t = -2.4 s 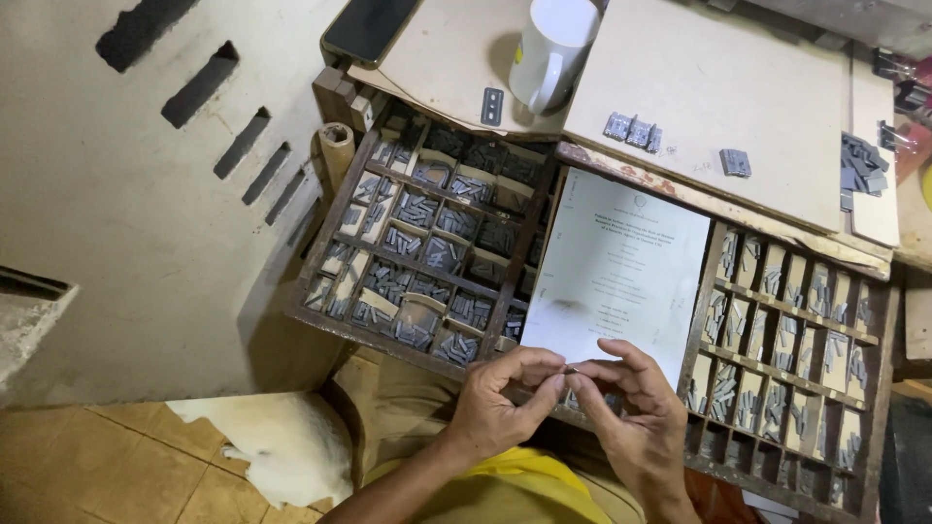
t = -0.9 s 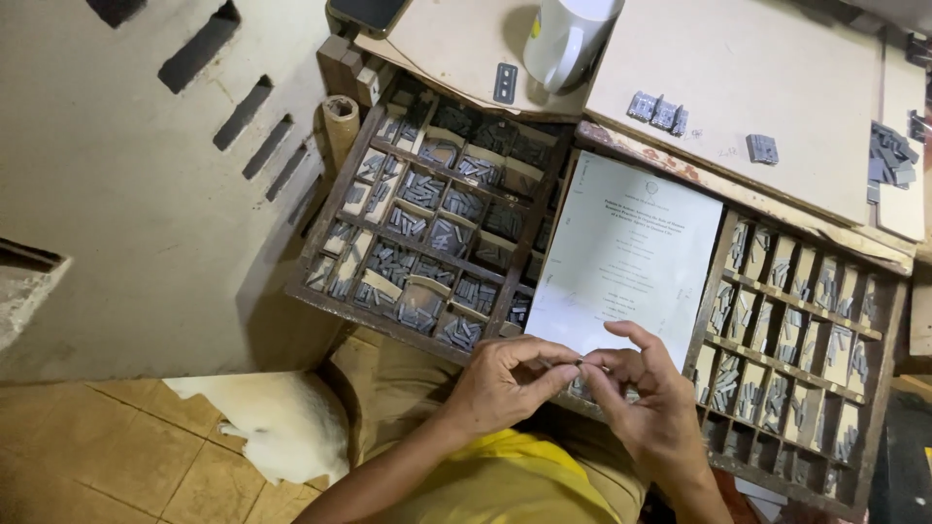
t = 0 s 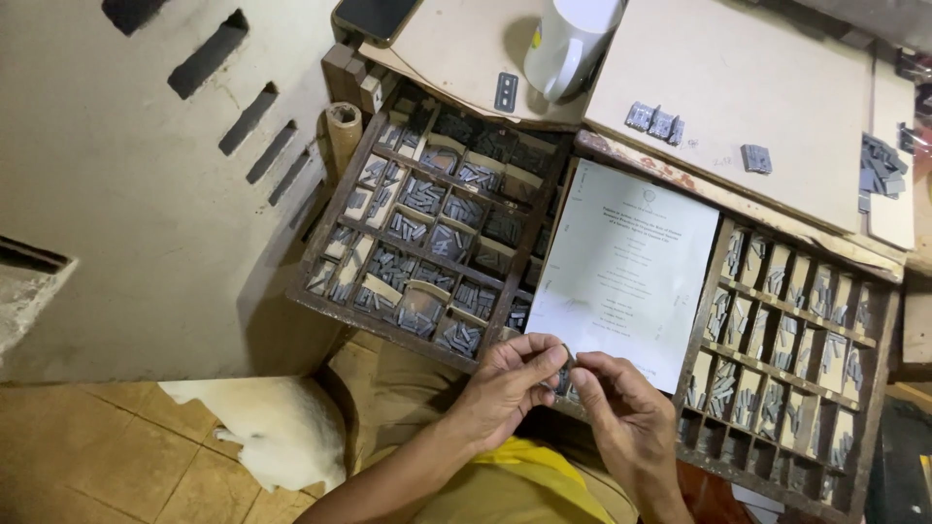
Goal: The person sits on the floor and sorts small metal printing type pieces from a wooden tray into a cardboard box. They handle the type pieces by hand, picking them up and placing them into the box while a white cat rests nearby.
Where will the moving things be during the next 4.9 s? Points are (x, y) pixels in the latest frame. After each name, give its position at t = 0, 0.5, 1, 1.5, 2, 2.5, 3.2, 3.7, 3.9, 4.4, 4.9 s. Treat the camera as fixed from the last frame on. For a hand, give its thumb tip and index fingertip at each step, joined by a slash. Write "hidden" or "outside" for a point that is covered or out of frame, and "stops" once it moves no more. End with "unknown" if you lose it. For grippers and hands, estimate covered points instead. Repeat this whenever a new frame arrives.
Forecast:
thin metal spacer strip: (569, 357) (642, 335) (639, 348) (642, 345) (632, 342) (756, 163) hidden hidden hidden hidden hidden
left hand: (562, 356)/(565, 354) (575, 365)/(580, 342) (643, 350)/(655, 329) (655, 344)/(666, 324) (642, 354)/(644, 329) (491, 348)/(496, 308) unknown
right hand: (577, 382)/(574, 359) (665, 359)/(655, 363) (646, 361)/(643, 344) (662, 350)/(656, 337) (658, 351)/(647, 348) (791, 175)/(816, 150) (722, 140)/(773, 105) (916, 180)/(890, 199) (892, 188)/(892, 191) (775, 143)/(757, 154) (766, 115)/(767, 172)

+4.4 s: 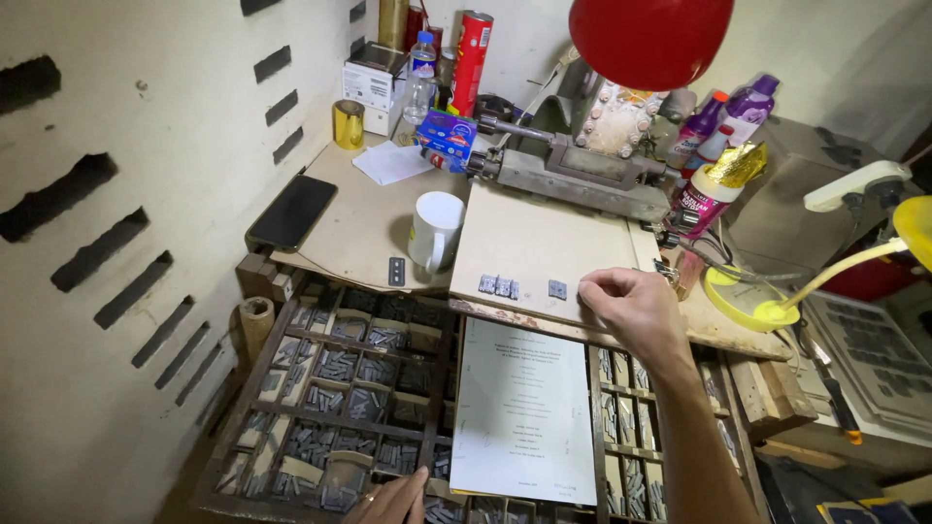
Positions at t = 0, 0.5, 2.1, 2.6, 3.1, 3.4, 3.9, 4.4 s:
small metal type piece: hidden hidden hidden hidden hidden hidden (504, 468) (543, 513)
left hand: (425, 500)/(426, 465) (418, 491)/(426, 468) (433, 518)/(438, 510) (349, 417)/(353, 408) (312, 329)/(329, 317) (309, 323)/(329, 308) (494, 468)/(501, 465) (530, 509)/(539, 498)
right hand: (580, 290)/(573, 297) (568, 273)/(581, 309) (657, 497)/(651, 509) unknown

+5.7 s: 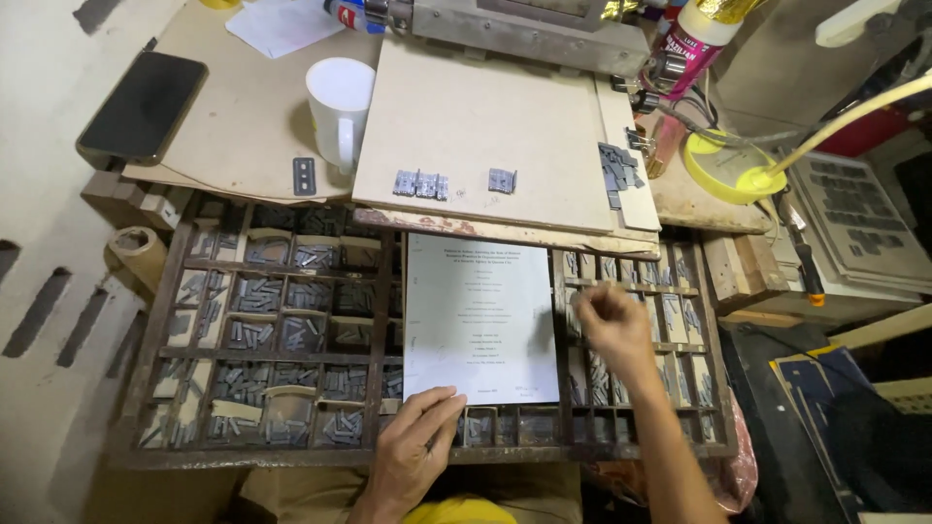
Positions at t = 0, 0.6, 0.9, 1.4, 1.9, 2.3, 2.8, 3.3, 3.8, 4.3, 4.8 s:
small metal type piece: (577, 295) (524, 432) hidden hidden hidden hidden hidden hidden hidden hidden hidden
left hand: (454, 418)/(462, 397) (514, 452)/(525, 432) (491, 431)/(506, 416) (503, 444)/(502, 429) (492, 438)/(499, 427) (496, 438)/(497, 408) (495, 443)/(496, 402) (495, 443)/(494, 397) (488, 434)/(479, 391) stops
right hand: (576, 306)/(574, 307) (526, 431)/(514, 435) (555, 417)/(548, 401) (630, 376)/(626, 367) (626, 379)/(623, 371) stops

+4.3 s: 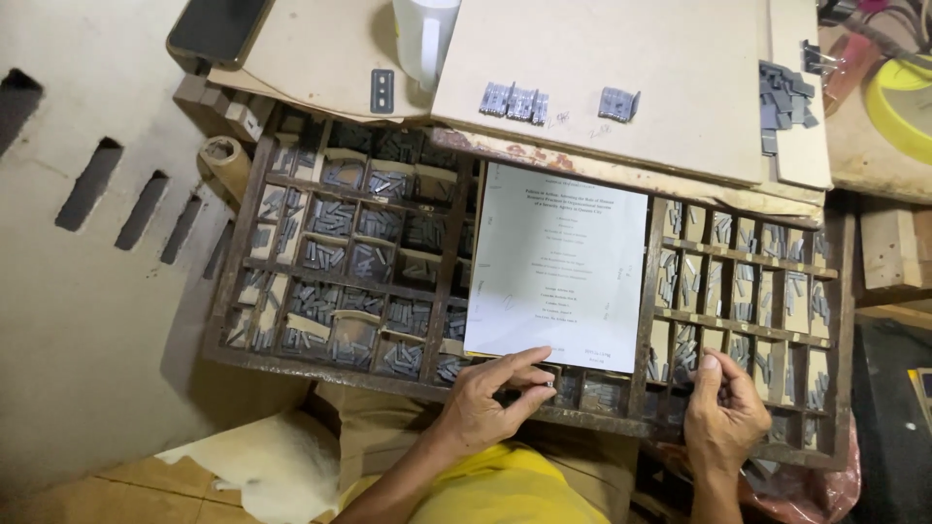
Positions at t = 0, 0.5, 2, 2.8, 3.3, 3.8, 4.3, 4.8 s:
small bunch of metal type pieces: (550, 383) (551, 383) (548, 381) (548, 378) (583, 398) (611, 399) (598, 389) (586, 380)
small metal type piece: hidden hidden hidden (707, 362) (671, 395) (664, 409) (629, 418) hidden
left hand: (550, 394)/(547, 347) (551, 395)/(545, 342) (543, 389)/(541, 350) (546, 390)/(551, 361) (576, 407)/(588, 392) (606, 410)/(618, 384) (610, 426)/(634, 403) (584, 388)/(583, 356)
right hand: (712, 360)/(712, 346) (712, 361)/(713, 347) (711, 373)/(711, 350) (716, 378)/(719, 370) (689, 399)/(679, 388) (675, 417)/(670, 402) (636, 428)/(619, 407) (672, 303)/(682, 268)

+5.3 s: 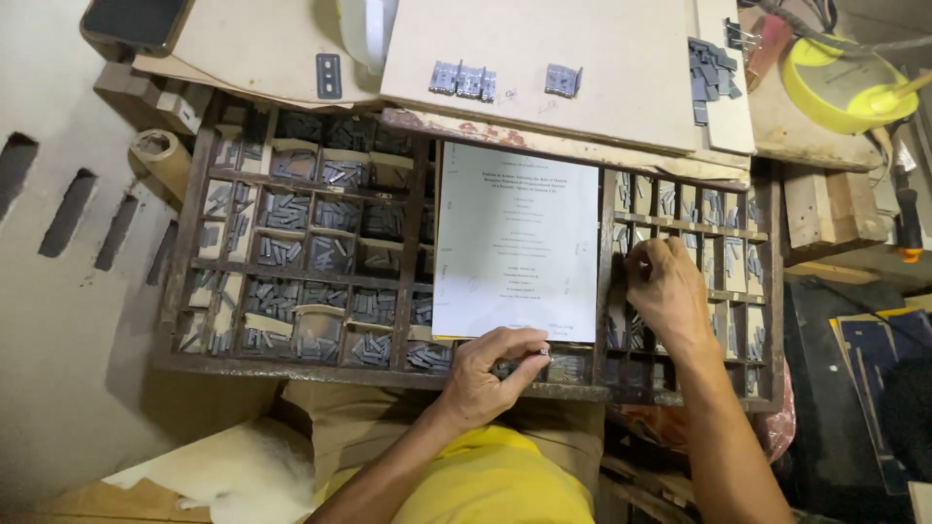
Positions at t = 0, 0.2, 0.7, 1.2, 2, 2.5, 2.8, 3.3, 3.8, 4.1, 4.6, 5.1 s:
small bunch of metal type pieces: (543, 351) (548, 355) (554, 359) (575, 377) (567, 366) (563, 367) (604, 372) (657, 381) hidden hidden hidden hidden
small metal type piece: hidden (633, 287) (618, 357) (581, 379) hidden hidden hidden hidden hidden hidden hidden hidden
small metal type piece: hidden hidden hidden hidden (708, 315) (723, 347) (695, 366) (665, 376) hidden hidden hidden hidden
left hand: (545, 363)/(546, 339) (544, 362)/(551, 351) (553, 370)/(555, 342) (563, 386)/(582, 360) (558, 376)/(570, 363) (557, 376)/(567, 363) (595, 384)/(608, 366) (649, 393)/(663, 367) (542, 378)/(570, 362) (521, 361)/(540, 357) (525, 372)/(538, 356) (523, 370)/(539, 356)
right hand: (639, 276)/(639, 263) (641, 294)/(639, 295) (629, 370)/(627, 355) (587, 387)/(578, 370) (706, 329)/(709, 316) (729, 353)/(731, 332) (711, 377)/(710, 361) (685, 387)/(675, 374) (713, 307)/(704, 293) (707, 282)/(712, 273) (710, 272)/(721, 236) (721, 254)/(721, 250)

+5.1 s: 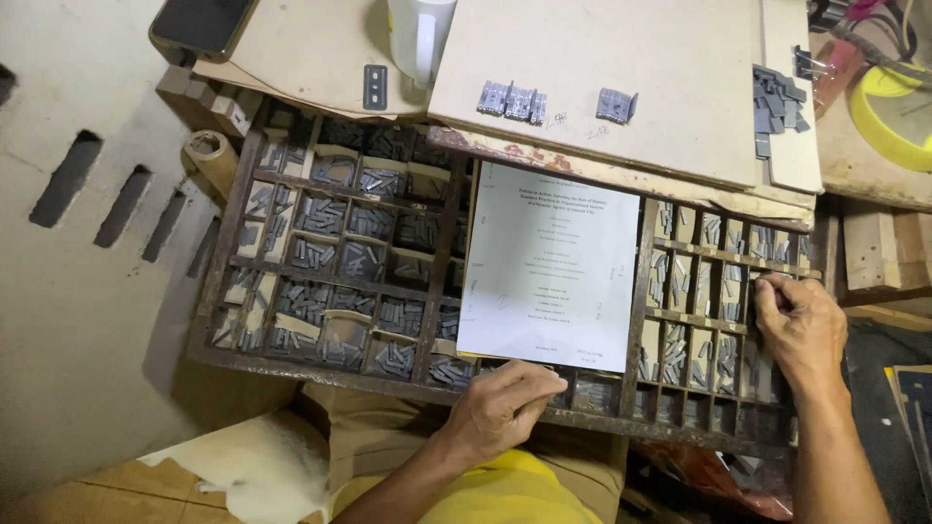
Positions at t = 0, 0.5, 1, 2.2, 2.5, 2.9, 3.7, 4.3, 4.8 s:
small bunch of metal type pieces: hidden hidden hidden hidden hidden (644, 384) (641, 390) (626, 393) (616, 391)
small metal type piece: hidden hidden hidden (771, 305) (780, 323) (705, 385) (653, 392) hidden hidden
left hand: (545, 396)/(564, 384) (542, 395)/(565, 383) (541, 395)/(564, 383) (549, 388)/(566, 380) (557, 395)/(566, 379) (635, 400)/(651, 376) (644, 411)/(652, 379) (629, 410)/(637, 374) (611, 402)/(622, 386)
right hand: (765, 289)/(765, 284) (755, 314)/(760, 283) (754, 314)/(766, 287) (775, 311)/(772, 312) (784, 324)/(786, 314) (721, 388)/(735, 374) (667, 405)/(650, 392) (659, 413)/(650, 382) (656, 428)/(660, 415)

